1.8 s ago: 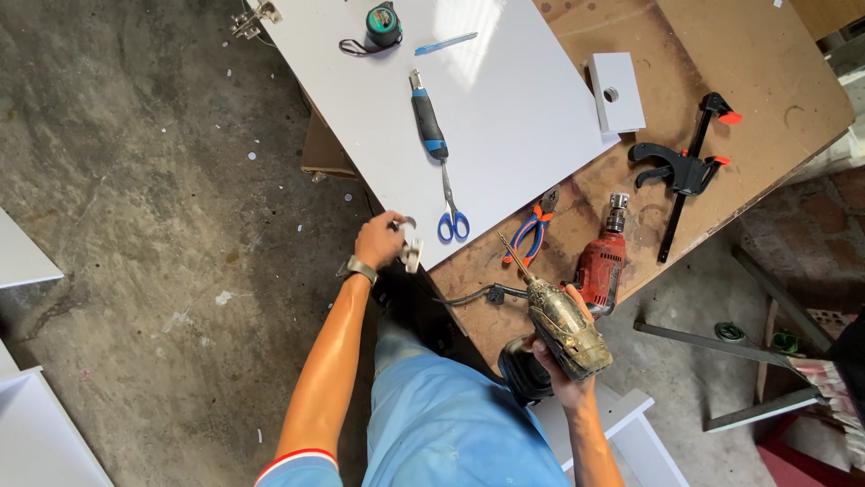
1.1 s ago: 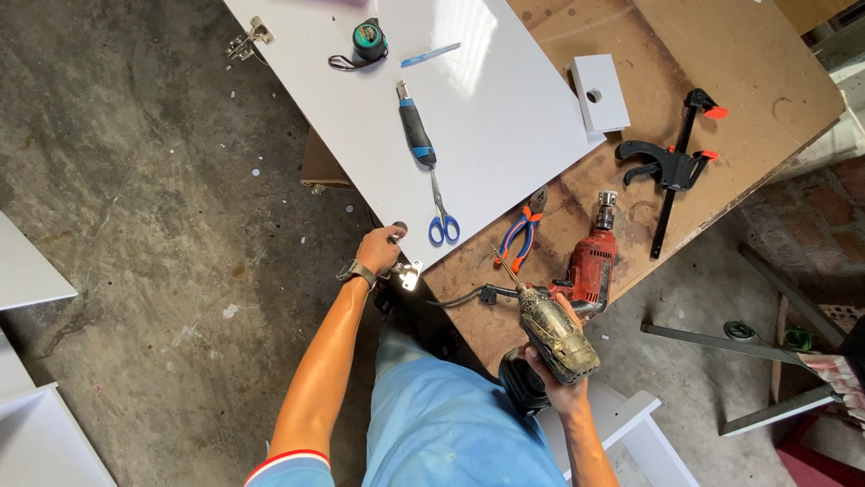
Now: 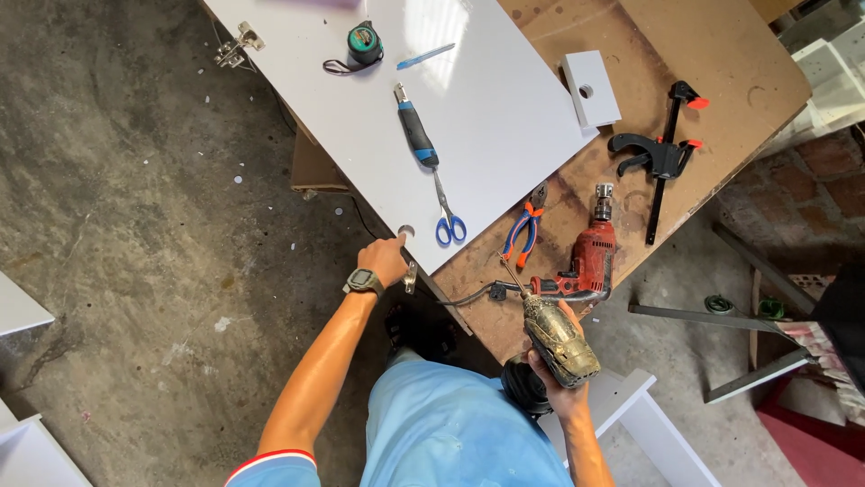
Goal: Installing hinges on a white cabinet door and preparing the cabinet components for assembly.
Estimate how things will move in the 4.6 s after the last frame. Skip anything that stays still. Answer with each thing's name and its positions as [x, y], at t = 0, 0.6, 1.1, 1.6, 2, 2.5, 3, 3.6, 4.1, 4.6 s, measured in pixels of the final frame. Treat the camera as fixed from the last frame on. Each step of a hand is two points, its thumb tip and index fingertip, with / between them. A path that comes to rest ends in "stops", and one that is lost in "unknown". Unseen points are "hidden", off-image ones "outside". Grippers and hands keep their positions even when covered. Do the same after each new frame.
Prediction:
worn cordless screwdriver: [554, 345] [552, 345] [537, 347] [524, 348] [518, 343] [481, 275] [446, 233] [441, 224] [431, 220] [424, 212]
metal cabinet hinge: [409, 277] [411, 275] [410, 274] [404, 231] stops
left hand: [403, 259]/[403, 241] [393, 261]/[398, 225] [398, 257]/[399, 236] [402, 231]/[389, 231] [405, 233]/[386, 237] [404, 230]/[391, 243] stops
right hand: [528, 353]/[560, 309] [525, 352]/[560, 309] [511, 356]/[542, 312] [500, 360]/[530, 311] [493, 358]/[522, 307] [458, 287]/[473, 236] [432, 246]/[435, 233] [427, 234]/[430, 220] [421, 232]/[423, 218] [420, 233]/[416, 208]

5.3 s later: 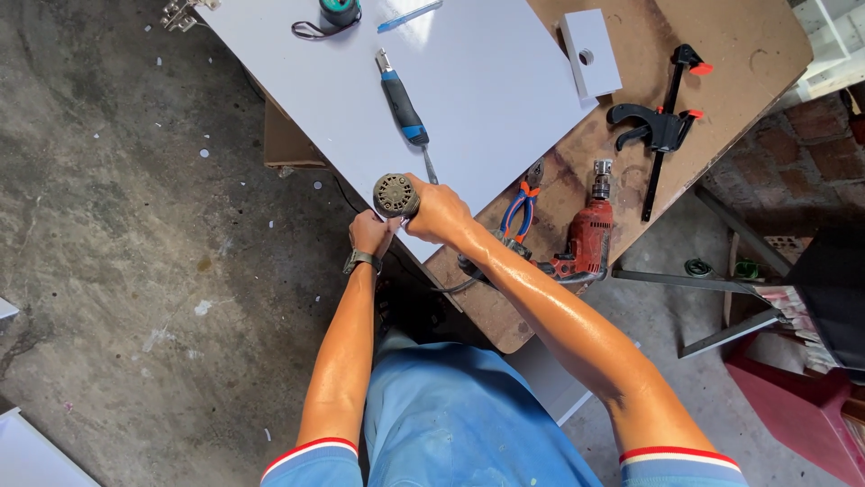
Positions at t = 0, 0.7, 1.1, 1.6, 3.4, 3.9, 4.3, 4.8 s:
worn cordless screwdriver: [403, 202] [402, 206] [398, 207] [401, 209] [440, 238] [454, 242] [469, 246] [492, 253]
left hand: [397, 217]/[380, 225] [395, 221]/[382, 221] [399, 217]/[390, 212] [399, 217]/[387, 217] outside outside outside [372, 130]/[381, 126]
right hand: [409, 220]/[399, 185] [408, 226]/[396, 184] [410, 223]/[390, 186] [410, 223]/[392, 186] [452, 255]/[440, 216] unknown

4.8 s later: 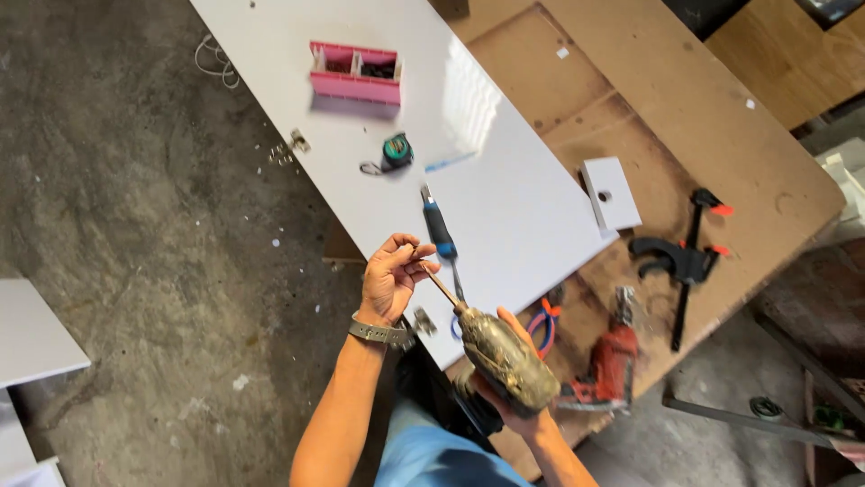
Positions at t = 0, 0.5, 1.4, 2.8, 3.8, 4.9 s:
worn cordless screwdriver: [503, 363] [519, 449] [457, 338] [433, 335] [438, 330] [444, 333]
small screw: [418, 256] [423, 357] hidden hidden hidden hidden
left hand: [405, 244]/[413, 241] [419, 349]/[424, 355] [429, 327]/[432, 322] [415, 316]/[398, 320] [417, 318]/[404, 320] [419, 320]/[408, 324]
right hand: [497, 368]/[505, 315] [490, 470]/[509, 402] [458, 361]/[453, 335] [454, 352]/[428, 319] [463, 347]/[433, 308] [473, 344]/[431, 314]

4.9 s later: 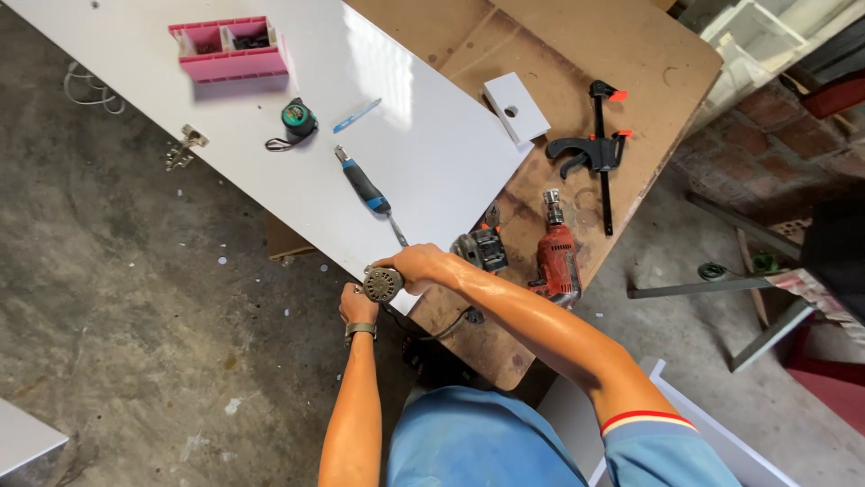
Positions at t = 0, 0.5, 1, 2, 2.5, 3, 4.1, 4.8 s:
worn cordless screwdriver: [388, 281] [479, 244] [535, 207] [510, 246] [574, 377] outside outside outside
metal cabinet hinge: hidden [373, 282] [436, 165] stops
pink screw box: [228, 50] [228, 50] [228, 50] hidden hidden hidden outside outside
left hand: [372, 286]/[363, 294] [377, 287]/[343, 285] [392, 196]/[357, 197] unknown
right hand: [417, 282]/[371, 268] [482, 261]/[484, 196] [516, 207]/[573, 173] [491, 250]/[554, 225] [544, 368]/[629, 377] outside outside outside

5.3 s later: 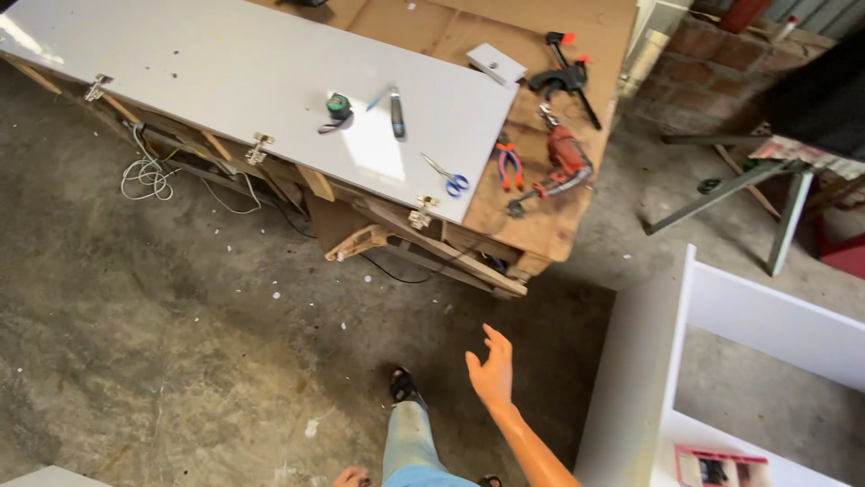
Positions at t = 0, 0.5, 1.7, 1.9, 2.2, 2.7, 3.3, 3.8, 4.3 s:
blue and black utility knife: [396, 114] [396, 114] [396, 74] [421, 36] stops
green tape measure: [338, 107] [338, 107] [338, 107] [303, 93] [350, 51] [391, 23] stops
light blue pen: [378, 99] [378, 99] [378, 99] [378, 99] [373, 44] [402, 19] stops
white cabinet door: [250, 88] [250, 88] [250, 88] [250, 88] [250, 88] [255, 95] [228, 98] [257, 84] [260, 89]
right hand: [473, 350]/[490, 322] [393, 239]/[404, 217] [385, 113]/[401, 99] [325, 149]/[334, 122] [373, 103]/[378, 79] [376, 80]/[394, 67] [357, 94]/[380, 75] [439, 226]/[466, 237] [487, 236]/[488, 255]

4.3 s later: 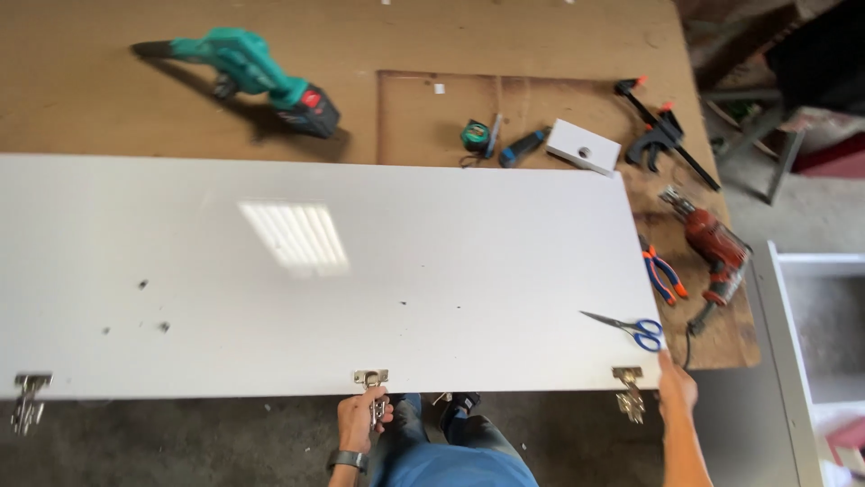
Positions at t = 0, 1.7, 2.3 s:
white cabinet door: [324, 277] [284, 336] [260, 321]
left hand: [376, 387]/[383, 398] [258, 458]/[261, 436] [244, 457]/[276, 447]

